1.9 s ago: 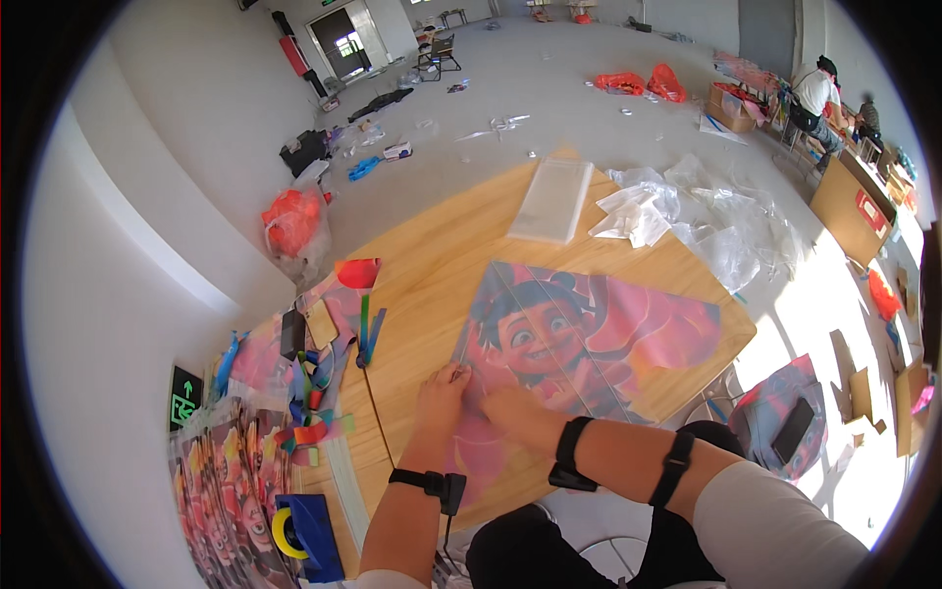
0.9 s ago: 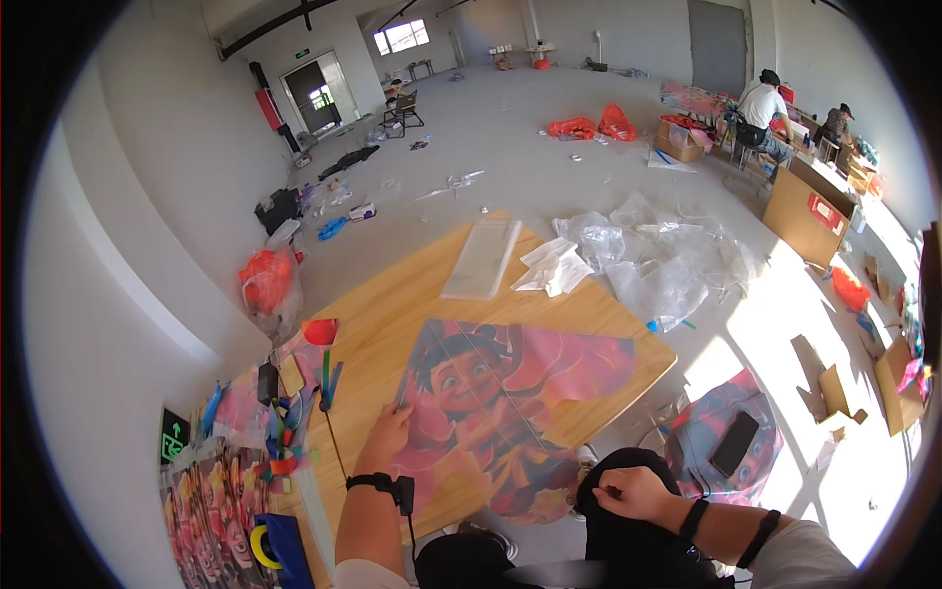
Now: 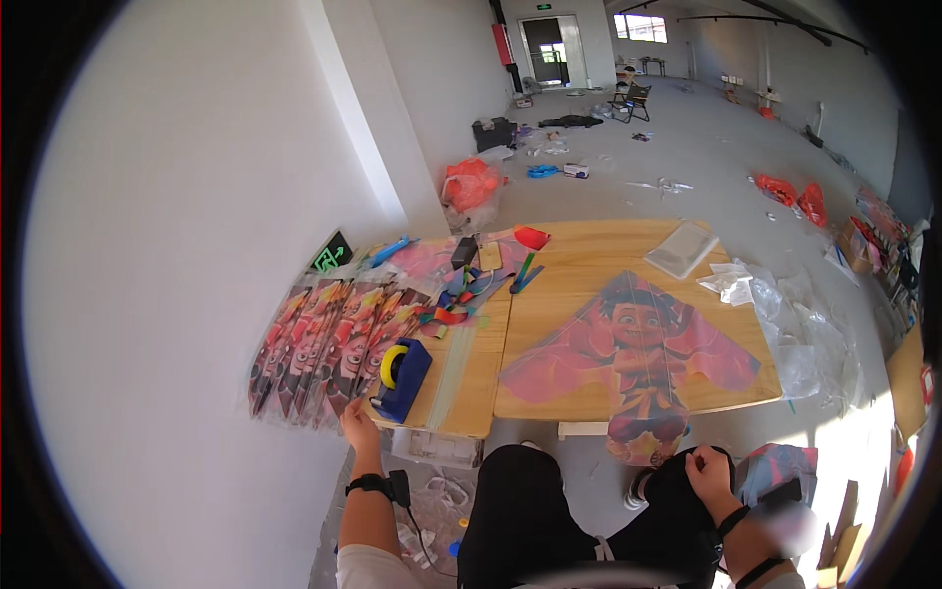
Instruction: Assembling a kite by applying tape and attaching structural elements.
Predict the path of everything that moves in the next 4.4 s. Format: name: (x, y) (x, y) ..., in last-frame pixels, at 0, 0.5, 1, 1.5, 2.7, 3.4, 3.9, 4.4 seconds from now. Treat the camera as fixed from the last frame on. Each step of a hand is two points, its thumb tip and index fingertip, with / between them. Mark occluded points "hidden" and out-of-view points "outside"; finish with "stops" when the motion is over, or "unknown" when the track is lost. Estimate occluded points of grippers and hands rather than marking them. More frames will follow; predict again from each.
piece of clear tape: hidden hidden hidden hidden (567, 447) (584, 451) (605, 451) (586, 416)
left hand: (362, 410)/(360, 402) (376, 381)/(384, 394) (372, 372)/(370, 379) (372, 417)/(374, 425) (520, 476)/(526, 447) (563, 462)/(563, 436) (596, 463)/(589, 461) (573, 409)/(567, 405)
right hand: (687, 459)/(694, 463) (693, 460)/(700, 464) (684, 459)/(692, 463) (680, 461)/(687, 464) (603, 461)/(603, 446) (599, 470)/(605, 459) (597, 474)/(599, 458) (592, 442)/(594, 427)

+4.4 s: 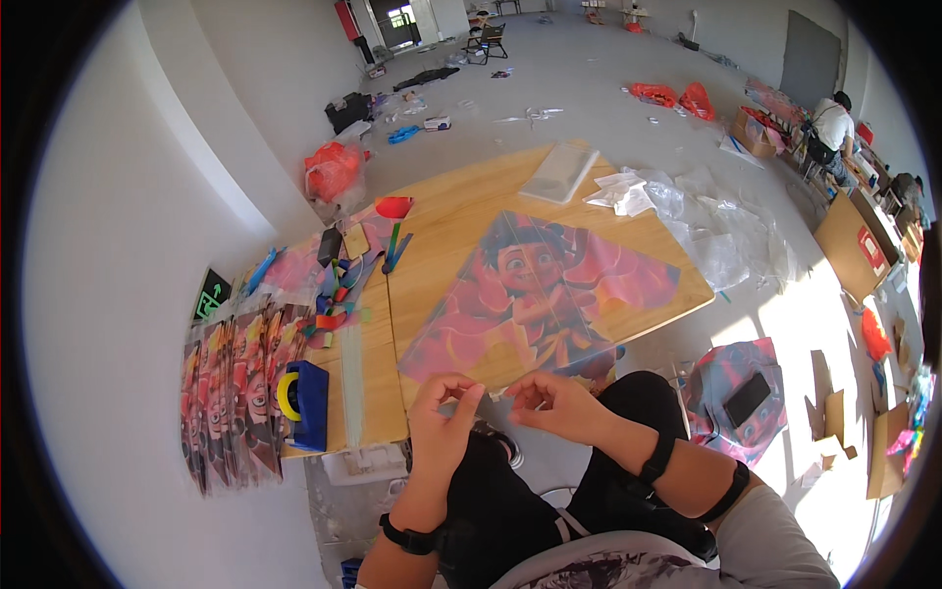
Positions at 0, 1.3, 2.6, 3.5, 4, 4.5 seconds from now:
pink cartoon-printed kite: (545, 299) (545, 299) (545, 299) (526, 315) (503, 326) (499, 325)
piece of clear tape: (496, 392) (469, 290) (469, 291) hidden hidden hidden
left hand: (478, 390)/(470, 388) (459, 290)/(451, 294) (457, 312)/(465, 293) (387, 364)/(380, 360) (368, 375)/(358, 361) (524, 366)/(508, 335)
right hand: (514, 417)/(512, 398) (475, 294)/(483, 297) (544, 381)/(548, 381) (629, 386)/(629, 388) unknown

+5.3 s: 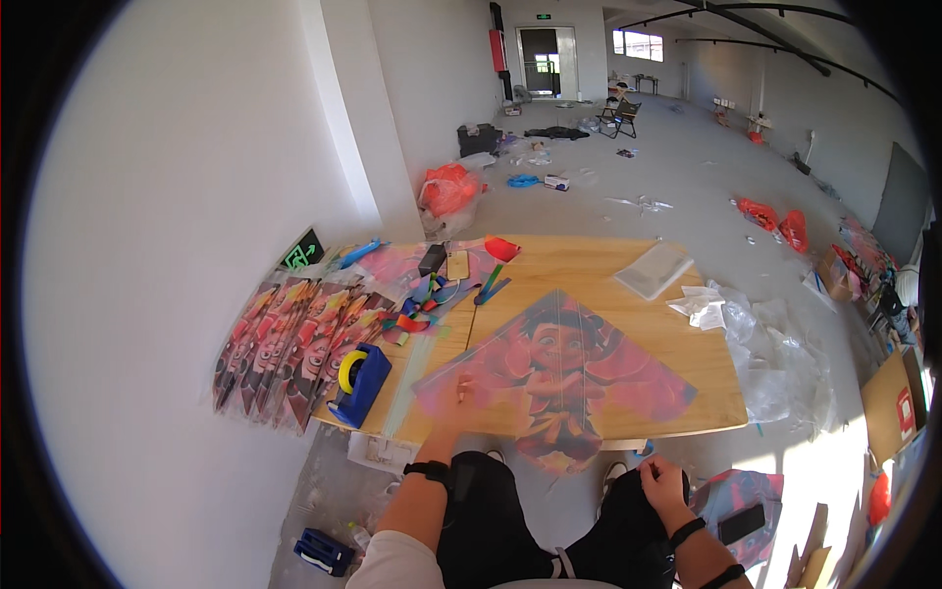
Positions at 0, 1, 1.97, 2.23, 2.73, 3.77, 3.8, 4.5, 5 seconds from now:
thin white kite rod: hidden hidden (373, 362) (344, 377) (452, 476) (639, 509) (639, 511) (745, 434) hidden
left hand: (483, 388)/(478, 371) (352, 397)/(348, 391) (345, 399)/(343, 401) (291, 405)/(290, 405) (358, 509)/(359, 512) (534, 528)/(535, 528) (534, 528)/(535, 528) (448, 483)/(451, 477) (362, 470)/(367, 468)
right hand: (649, 468)/(649, 471) (674, 473)/(672, 480) (664, 476)/(666, 480) (660, 477)/(660, 481) (625, 493)/(625, 479) (611, 524)/(607, 520) (611, 523)/(608, 520) (695, 492)/(698, 485) (826, 549)/(833, 547)

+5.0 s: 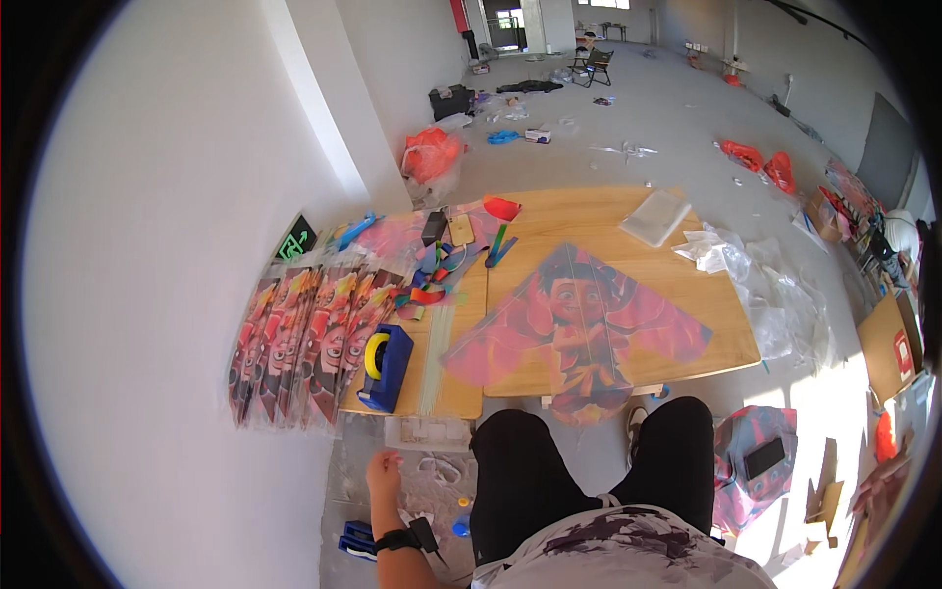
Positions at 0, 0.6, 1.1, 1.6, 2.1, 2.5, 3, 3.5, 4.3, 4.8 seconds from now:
thin white kite rod: hidden hidden hidden hidden hidden hidden hidden (756, 369) (805, 420) (778, 511)
small clear plastic connector: hidden hidden hidden hidden hidden hidden hidden (575, 446) (632, 470) (619, 457)
left hand: (394, 456)/(397, 454) (428, 441)/(429, 438) (429, 440)/(432, 437) (445, 443)/(442, 440) (441, 438)/(439, 437) (440, 441)/(438, 438) (433, 442)/(429, 437) (568, 450)/(568, 437) (627, 479)/(634, 459) (616, 469)/(618, 448)
right hand: (850, 473)/(856, 472) (772, 465)/(770, 467) (774, 478)/(772, 481) (769, 479)/(767, 482) (765, 479)/(763, 481) (766, 484)/(764, 486) (759, 477)/(757, 480) (726, 404)/(727, 404) (737, 447)/(753, 435) (700, 485)/(718, 481)

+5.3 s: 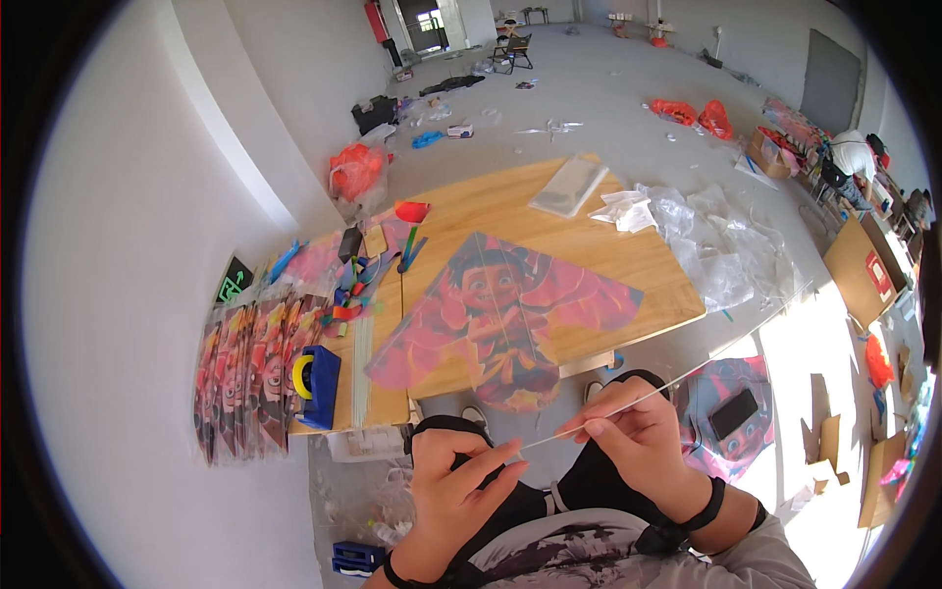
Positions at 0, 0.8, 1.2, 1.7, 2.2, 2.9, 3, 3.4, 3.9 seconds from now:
thin white kite rod: (687, 374) (591, 285) (585, 294) (584, 280) stops
small clear plastic connector: (518, 454) (529, 310) hidden hidden hidden hidden hidden hidden hidden
left hand: (517, 466)/(511, 442) (527, 318)/(526, 309) (535, 299)/(537, 292) (550, 301)/(550, 280) (554, 305)/(556, 282) (547, 294)/(548, 272) stops
right hand: (588, 430)/(592, 415) (542, 339)/(538, 337) (558, 323)/(556, 311) (565, 332)/(569, 308) (573, 326)/(583, 302) (576, 318)/(587, 297) stops

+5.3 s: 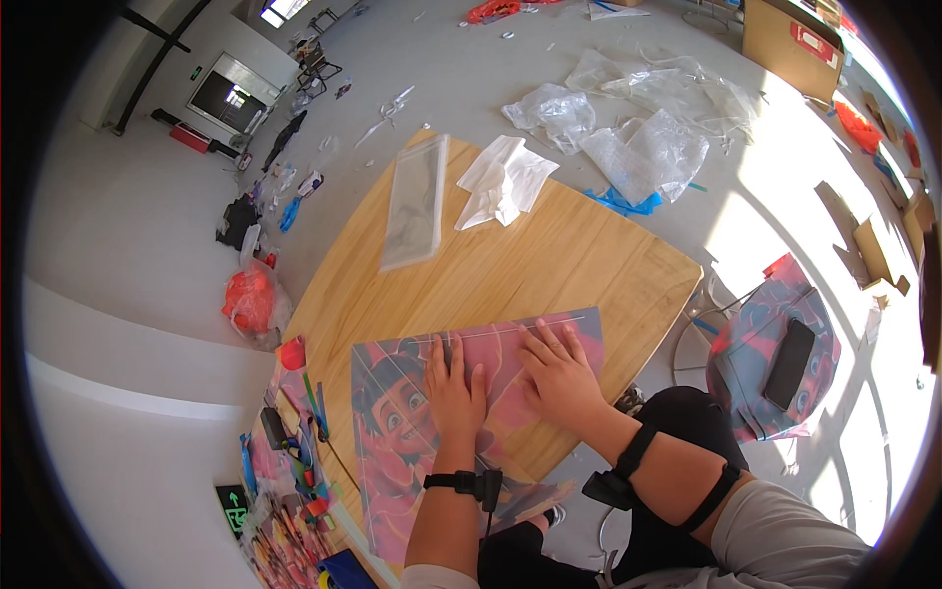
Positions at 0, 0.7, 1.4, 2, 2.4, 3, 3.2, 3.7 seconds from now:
left hand: (478, 367)/(457, 338) (479, 368)/(457, 339) (478, 368)/(457, 340) (478, 368)/(457, 338) (389, 407)/(367, 387) outside outside (342, 580)/(369, 575)
right hand: (527, 379)/(523, 351) (528, 379)/(524, 351) (528, 379)/(526, 347) (527, 378)/(523, 345) (517, 390)/(510, 376) (522, 431)/(521, 426) (565, 457)/(561, 453) (658, 471)/(656, 466)

